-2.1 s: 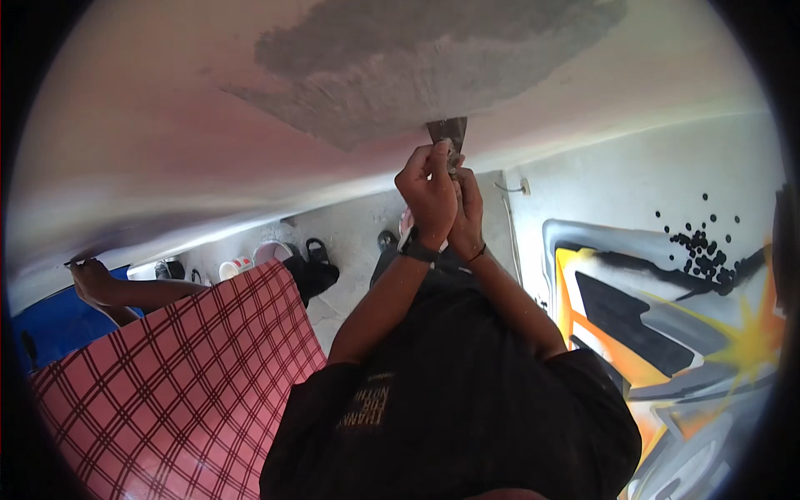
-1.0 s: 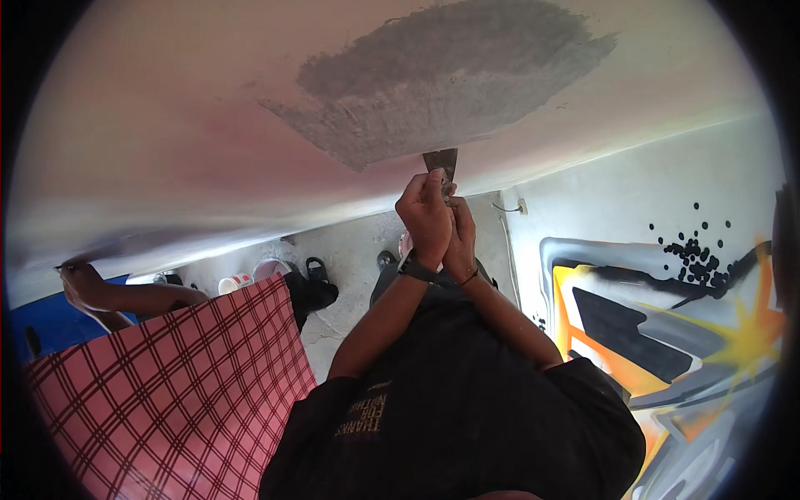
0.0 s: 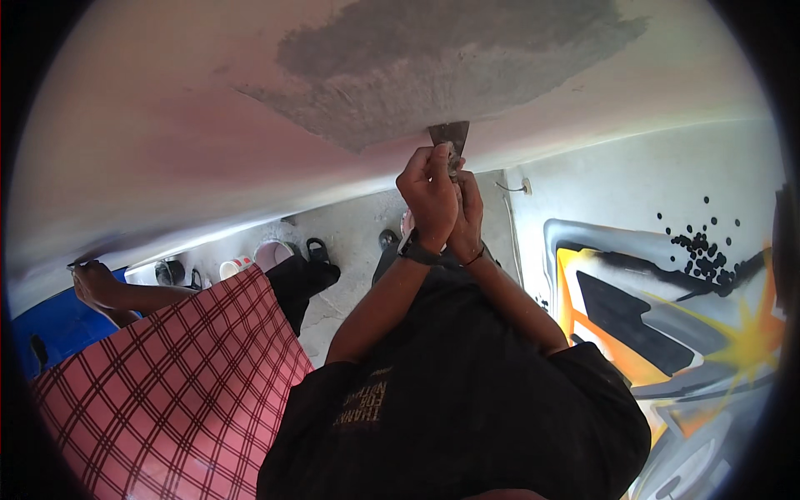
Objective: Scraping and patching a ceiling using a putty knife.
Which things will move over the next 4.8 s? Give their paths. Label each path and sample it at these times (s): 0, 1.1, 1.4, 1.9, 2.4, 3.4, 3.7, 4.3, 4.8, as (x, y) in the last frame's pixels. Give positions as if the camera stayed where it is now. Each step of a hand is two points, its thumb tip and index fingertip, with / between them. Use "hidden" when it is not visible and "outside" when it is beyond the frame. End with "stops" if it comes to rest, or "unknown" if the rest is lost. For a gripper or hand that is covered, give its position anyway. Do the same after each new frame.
metal putty knife: (450, 144) (463, 204) (521, 204) (471, 260) (500, 247) (448, 229) (465, 214) (453, 133) (437, 119)
left hand: (442, 147)/(450, 158) (449, 175)/(456, 177) (411, 174)/(412, 186) (474, 243)/(457, 237) (491, 254)/(483, 244) (437, 211)/(432, 214) (440, 184)/(436, 190) (453, 136)/(456, 149) (436, 130)/(414, 140)
right hand: (454, 180)/(446, 175) (484, 222)/(481, 218) (535, 238)/(525, 236) (488, 276)/(483, 263) (541, 258)/(531, 250) (465, 242)/(466, 245) (474, 234)/(469, 235) (492, 149)/(487, 145) (462, 120)/(473, 126)

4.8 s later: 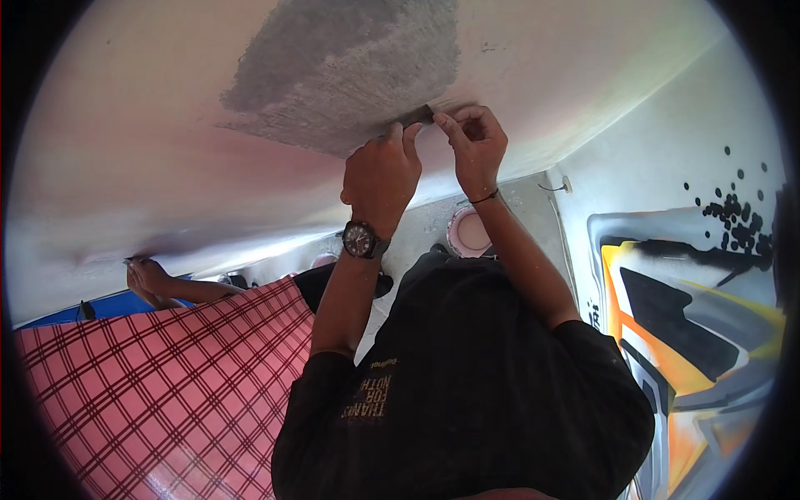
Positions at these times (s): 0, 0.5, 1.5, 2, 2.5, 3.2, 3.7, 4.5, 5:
metal putty knife: (414, 120) (420, 124) (430, 118) (412, 121) (409, 121) (419, 117) (411, 123) (388, 130) (422, 112)
left hand: (411, 129)/(399, 142) (415, 134)/(405, 144) (424, 129)/(416, 140) (416, 127)/(405, 140) (415, 128)/(404, 139) (417, 126)/(404, 142) (406, 130)/(393, 147) (389, 136)/(379, 143) (419, 122)/(406, 130)
right hand: (439, 116)/(451, 120) (434, 138)/(440, 147) (472, 156)/(471, 167) (484, 185)/(483, 194) (450, 142)/(441, 143) (467, 125)/(459, 125) (473, 37)/outside unknown

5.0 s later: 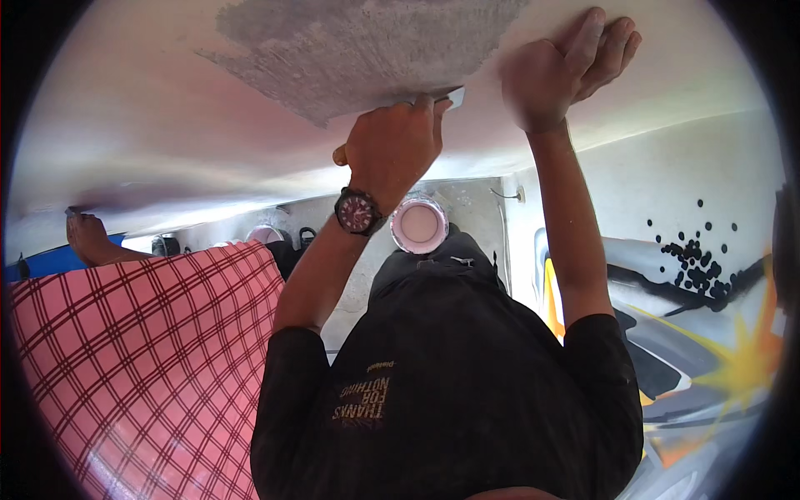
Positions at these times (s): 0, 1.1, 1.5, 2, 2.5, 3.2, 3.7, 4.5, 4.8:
metal putty knife: (441, 99) (459, 104) (474, 103) (455, 106) (454, 106) (465, 109) (460, 109) (433, 108) (435, 105)
left hand: (437, 108)/(417, 111) (457, 113)/(438, 117) (472, 114)/(455, 116) (452, 117)/(433, 122) (453, 114)/(435, 120) (453, 116)/(435, 123) (451, 116)/(438, 119) (430, 114)/(413, 128) (427, 114)/(413, 123)
right hand: (544, 46)/(595, 10) (583, 60)/(629, 29) (587, 64)/(629, 34) (596, 72)/(635, 41) (599, 77)/(637, 48) (596, 75)/(638, 48) (590, 71)/(630, 44) (563, 59)/(609, 26) (562, 52)/(607, 19)

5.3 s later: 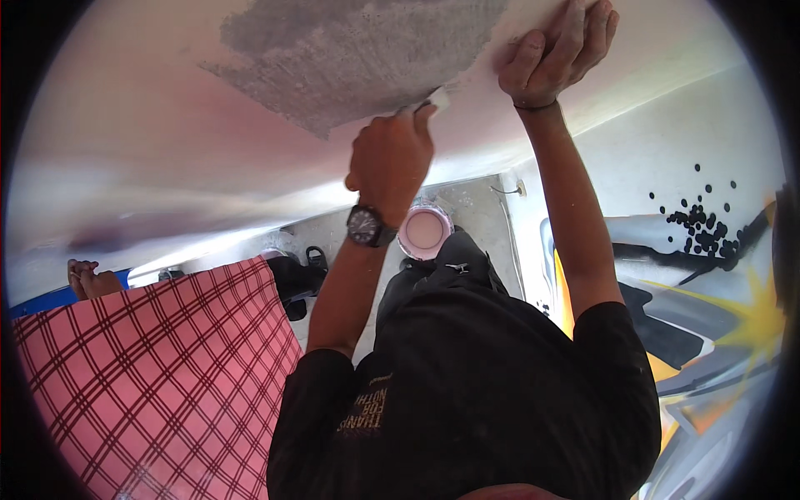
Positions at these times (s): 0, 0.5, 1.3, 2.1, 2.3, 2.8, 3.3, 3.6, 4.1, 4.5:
metal putty knife: (429, 104) (426, 100) (437, 104) (440, 99) (418, 106) (450, 95) (447, 104) (450, 105) (471, 102) (465, 106)
left hand: (424, 112)/(411, 122) (427, 106)/(414, 120) (443, 109)/(427, 116) (431, 108)/(420, 118) (418, 113)/(404, 128) (444, 105)/(432, 115) (442, 115)/(431, 122) (446, 113)/(435, 120) (470, 110)/(456, 118) (465, 112)/(452, 120)
right hand: (546, 32)/outside (553, 32)/outside (566, 47)/(597, 13) (549, 37)/(583, 1) (547, 43)/(581, 6) (552, 42)/(586, 8) (558, 43)/(595, 10) (575, 48)/(605, 14) unknown

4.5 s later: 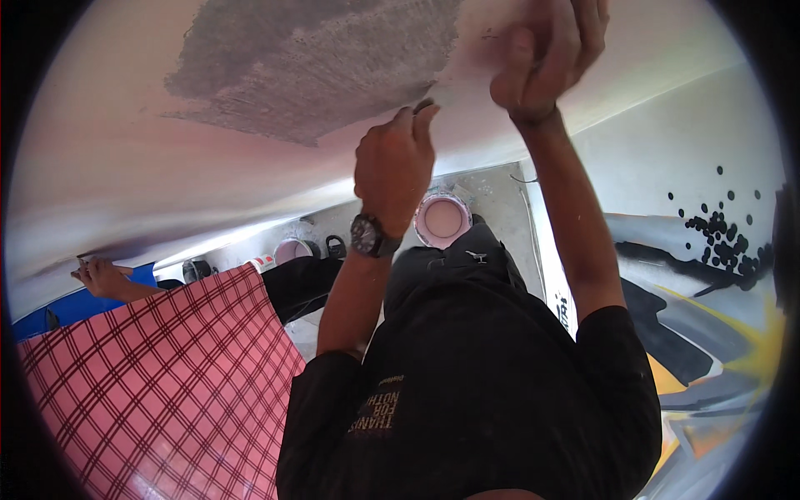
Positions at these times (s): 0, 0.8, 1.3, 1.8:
metal putty knife: (424, 105) (411, 103) (410, 98) (400, 96)
left hand: (422, 113)/(413, 122) (410, 118)/(394, 136) (406, 115)/(389, 133) (394, 115)/(382, 130)
right hand: (533, 53)/(565, 5) (434, 94)/(412, 100) (433, 86)/(407, 112) (420, 87)/(396, 113)

